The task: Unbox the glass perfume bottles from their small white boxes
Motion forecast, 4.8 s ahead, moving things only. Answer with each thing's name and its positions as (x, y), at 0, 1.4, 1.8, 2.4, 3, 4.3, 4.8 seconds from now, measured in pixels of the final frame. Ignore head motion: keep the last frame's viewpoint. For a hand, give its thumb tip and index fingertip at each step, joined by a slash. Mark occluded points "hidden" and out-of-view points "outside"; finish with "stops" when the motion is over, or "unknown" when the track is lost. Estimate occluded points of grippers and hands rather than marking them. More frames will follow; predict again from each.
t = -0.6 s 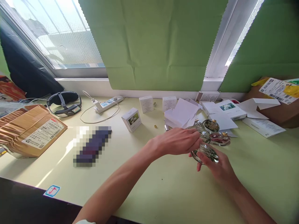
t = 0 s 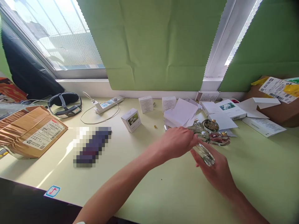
green round glass perfume bottle: (205, 154) (254, 128) (248, 127) stops
small white perfume box with printed text: (146, 104) hidden (148, 106) (178, 148) (183, 155) (179, 153) (207, 169)
left hand: (199, 138)/(188, 147) (150, 103)/(150, 95) (149, 102)/(147, 98) (166, 133)/(168, 128) (168, 143)/(166, 145) (166, 142)/(167, 147) (153, 139)/(153, 134)
right hand: (193, 152)/(192, 143) (248, 125)/(256, 125) (252, 124)/(264, 121) (188, 146)/(185, 133) (188, 150)/(182, 142) (179, 166)/(181, 142) (203, 178)/(200, 153)

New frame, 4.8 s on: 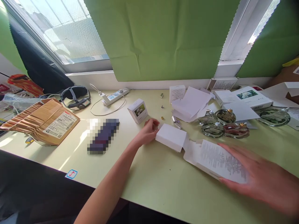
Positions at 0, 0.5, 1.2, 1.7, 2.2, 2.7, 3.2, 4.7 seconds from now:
small white perfume box with printed text: (219, 161) (231, 134) (255, 80) stops
white cardboard box insert: (171, 137) (168, 129) (183, 60) hidden hidden hidden hidden hidden
pink round glass perfume bottle: hidden (174, 143) (191, 156) (190, 142) (189, 139) (188, 140) (192, 141) (215, 102)
gold perfume cap: hidden (162, 142) (175, 149) (175, 130) (167, 109) (162, 114) stops
small white perfume box with green picture: (138, 111) (138, 111) (138, 111) (138, 111) (138, 111) (138, 111) (138, 111) (158, 131)
left hand: (160, 129)/(160, 125) (164, 121)/(160, 129) (186, 107)/(185, 106) (173, 129)/(174, 132) (179, 120)/(181, 117) (173, 133)/(177, 135) (176, 115)/(168, 128) (159, 126)/(160, 117)

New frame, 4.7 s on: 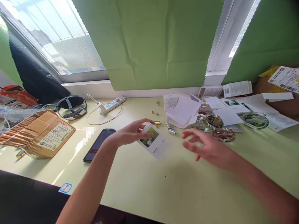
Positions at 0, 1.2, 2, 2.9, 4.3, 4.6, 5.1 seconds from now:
small white perfume box with green picture: (152, 140) (183, 148) (181, 150) (182, 144) (183, 150) (182, 150) (194, 126)
left hand: (154, 135)/(155, 125) (167, 145)/(167, 143) (168, 146)/(170, 139) (164, 145)/(168, 150) (166, 153)/(173, 138) (166, 145)/(172, 136) (157, 143)/(166, 134)
right hand: (187, 137)/(184, 131) (185, 162)/(183, 136) (180, 163)/(179, 139) (181, 156)/(183, 134) (182, 161)/(183, 140) (183, 160)/(183, 141) unknown

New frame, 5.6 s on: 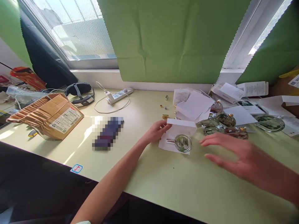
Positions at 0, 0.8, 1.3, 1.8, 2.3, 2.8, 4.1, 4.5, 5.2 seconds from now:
white cardboard box insert: (178, 131) (157, 99) stops
clear pale round glass perfume bottle: (183, 144) (192, 149) (196, 142) (194, 144) (193, 136) (187, 131) stops
silver perfume cap: (171, 141) (182, 139) (164, 123) (166, 124) stops
left hand: (172, 127)/(173, 128) (182, 136)/(184, 134) (169, 121)/(168, 122) (182, 137)/(186, 139) (165, 121)/(167, 116) (162, 119)/(163, 116) stops
right hand: (200, 159)/(190, 143) (192, 138)/(179, 140) (190, 142)/(184, 135) (188, 145)/(181, 139) (187, 138)/(185, 130) (184, 134)/(186, 125) (275, 136)/(271, 132) (273, 136)/(270, 131) (272, 136)/(269, 131)

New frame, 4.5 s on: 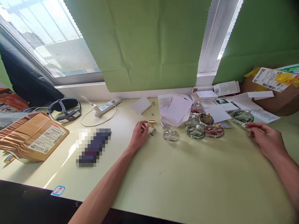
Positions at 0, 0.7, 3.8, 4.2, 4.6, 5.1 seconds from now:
larger white perfume box with gold picture: (265, 116) (265, 116) hidden hidden hidden (199, 87)
left hand: (147, 127)/(148, 124) (147, 128)/(149, 124) (146, 128)/(148, 124) (148, 126)/(149, 122) (158, 115)/(158, 111) (198, 114)/(193, 101)

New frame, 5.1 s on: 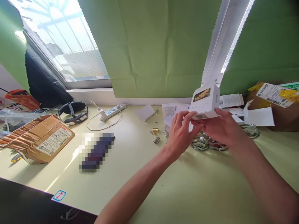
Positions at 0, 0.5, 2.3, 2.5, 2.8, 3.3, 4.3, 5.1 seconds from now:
larger white perfume box with gold picture: (205, 101) (204, 112) (185, 95) (166, 96) (137, 93) (140, 100) (149, 123) (149, 123)
larger white perfume box with white flower picture: (227, 116) (227, 116) (227, 116) (227, 116) (225, 114) (236, 93) (198, 104) (201, 101)
left hand: (203, 126)/(198, 114) (193, 125)/(192, 116) (182, 115)/(182, 115) (156, 103)/(156, 105) (149, 106)/(150, 100) (168, 113)/(170, 109) (190, 121)/(190, 110) (180, 122)/(189, 102)
right hand: (212, 109)/(202, 106) (200, 117)/(196, 110) (207, 108)/(201, 106) (224, 108)/(227, 107) (222, 115)/(226, 113) (238, 88)/(235, 95) (200, 108)/(199, 106) (194, 107)/(196, 104)

